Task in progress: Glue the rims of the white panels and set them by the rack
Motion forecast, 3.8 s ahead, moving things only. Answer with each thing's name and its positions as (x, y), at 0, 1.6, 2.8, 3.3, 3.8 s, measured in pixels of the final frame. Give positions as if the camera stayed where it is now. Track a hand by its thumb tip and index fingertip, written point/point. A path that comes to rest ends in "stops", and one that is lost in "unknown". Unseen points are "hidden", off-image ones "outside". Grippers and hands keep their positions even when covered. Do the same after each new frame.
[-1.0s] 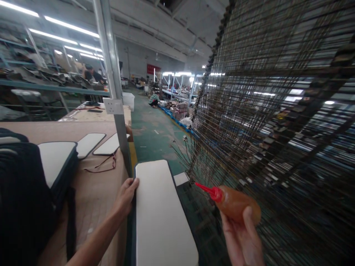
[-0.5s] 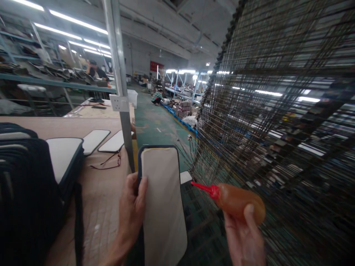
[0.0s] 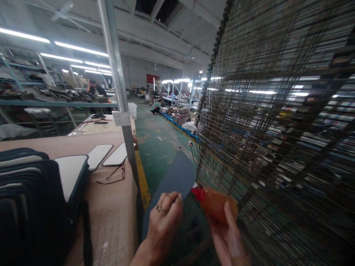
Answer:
white panel with dark rim: (173, 188) (198, 213) (157, 223) (162, 218) (162, 214)
amber glue bottle with red nozzle: (217, 205) (239, 212) hidden hidden (269, 231)
left hand: (178, 202)/(184, 198) (191, 211)/(203, 190) (135, 203)/(114, 187) (144, 195)/(138, 187) (154, 193)/(140, 178)
right hand: (229, 202)/(217, 198) (250, 211)/(238, 204) unknown

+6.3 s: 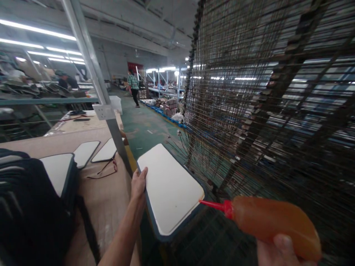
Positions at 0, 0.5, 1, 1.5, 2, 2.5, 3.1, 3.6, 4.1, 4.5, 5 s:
white panel with dark rim: (168, 186) (163, 173) (171, 176) (174, 179) (162, 190) (155, 209) (156, 216) (155, 211) (156, 204) (159, 204) (156, 208)
amber glue bottle with red nozzle: hidden (220, 213) (195, 198) (197, 197) (203, 211) (260, 182) (260, 190) (272, 199) (279, 208) (272, 204) (255, 202)
left hand: (147, 168)/(146, 165) (141, 165)/(139, 165) (160, 183)/(159, 181) (148, 190)/(148, 180) (176, 169)/(180, 164) (166, 185)/(176, 172) (164, 189)/(175, 171) (166, 184)/(177, 173) (165, 177)/(175, 167) (167, 177)/(175, 166) (165, 177)/(170, 166)

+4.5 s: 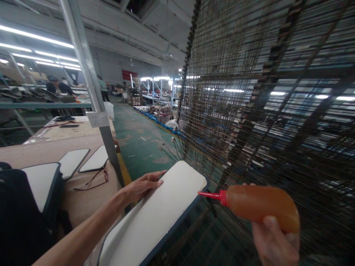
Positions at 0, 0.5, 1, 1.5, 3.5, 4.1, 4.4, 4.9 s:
white panel with dark rim: (155, 213) (152, 217) (151, 222) (153, 223) (163, 184) (165, 209) (163, 204) (162, 211)
amber glue bottle with red nozzle: (260, 205) (245, 204) (239, 207) (233, 210) (222, 219) (218, 186) (208, 214) (220, 180)
left hand: (164, 184)/(170, 173) (161, 184)/(166, 174) (160, 183)/(164, 173) (162, 179)/(163, 171) (151, 168)/(146, 165) (164, 178)/(162, 166) (164, 176)/(164, 173) (165, 182)/(167, 178)
right hand: (261, 212)/(270, 199) (246, 210)/(250, 194) unknown

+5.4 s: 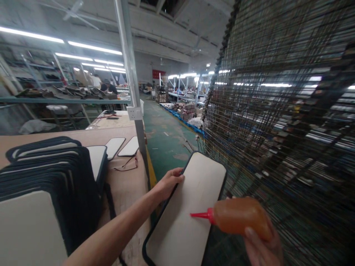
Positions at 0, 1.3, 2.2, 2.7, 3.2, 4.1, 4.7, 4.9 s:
white panel with dark rim: (187, 208) (191, 219) (194, 202) (195, 187) (196, 176) (183, 181) (175, 197) (177, 194)
amber glue bottle with red nozzle: (240, 216) (250, 183) (271, 202) (235, 241) (225, 207) (217, 196) (262, 185) (268, 178)
left hand: (188, 179)/(191, 173) (196, 200)/(205, 181) (183, 179)/(182, 168) unknown
right hand: (244, 220)/(251, 200) (254, 184)/(263, 174) (286, 207)/(269, 193) (250, 239)/(234, 229) (240, 209)/(228, 199) (230, 194)/(220, 187) (277, 187)/(268, 178) (281, 177)/(274, 169)

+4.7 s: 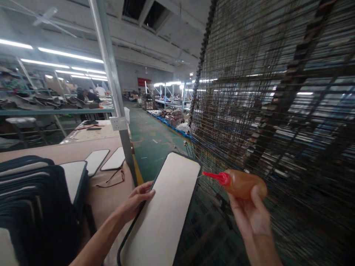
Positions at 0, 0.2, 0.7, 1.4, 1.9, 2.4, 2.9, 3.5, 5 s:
white panel with dark rim: (165, 208) (167, 205) (166, 205) (164, 209) (163, 213) (164, 209) (167, 202) (168, 205) (158, 192)
amber glue bottle with red nozzle: (243, 185) (246, 177) (254, 168) (252, 184) (245, 200) (238, 216) (230, 192) (213, 202) (205, 198)
left hand: (157, 193)/(161, 185) (157, 194)/(162, 184) (153, 196)/(160, 187) (156, 193)/(163, 184) (157, 190)/(164, 179) (158, 183)/(164, 175) (162, 179)/(165, 171) (163, 185)/(166, 177) (154, 175)/(154, 170)
right hand: (254, 184)/(247, 177) (256, 175)/(251, 169) (262, 169)/(268, 158) (254, 189)/(260, 169) (249, 208)/(251, 184) (244, 222)/(244, 194) (234, 197)/(235, 182) (218, 206)/(223, 184) (208, 199)/(211, 185)

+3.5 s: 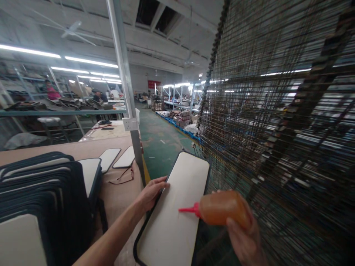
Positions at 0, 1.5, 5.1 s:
white panel with dark rim: (175, 207) (165, 192) (166, 202)
amber glue bottle with red nozzle: (223, 208) (214, 203) hidden
left hand: (171, 186)/(174, 178) (162, 175)/(162, 171) (178, 198)/(178, 199)
right hand: (229, 214)/(235, 190) (218, 205)/(221, 190) unknown

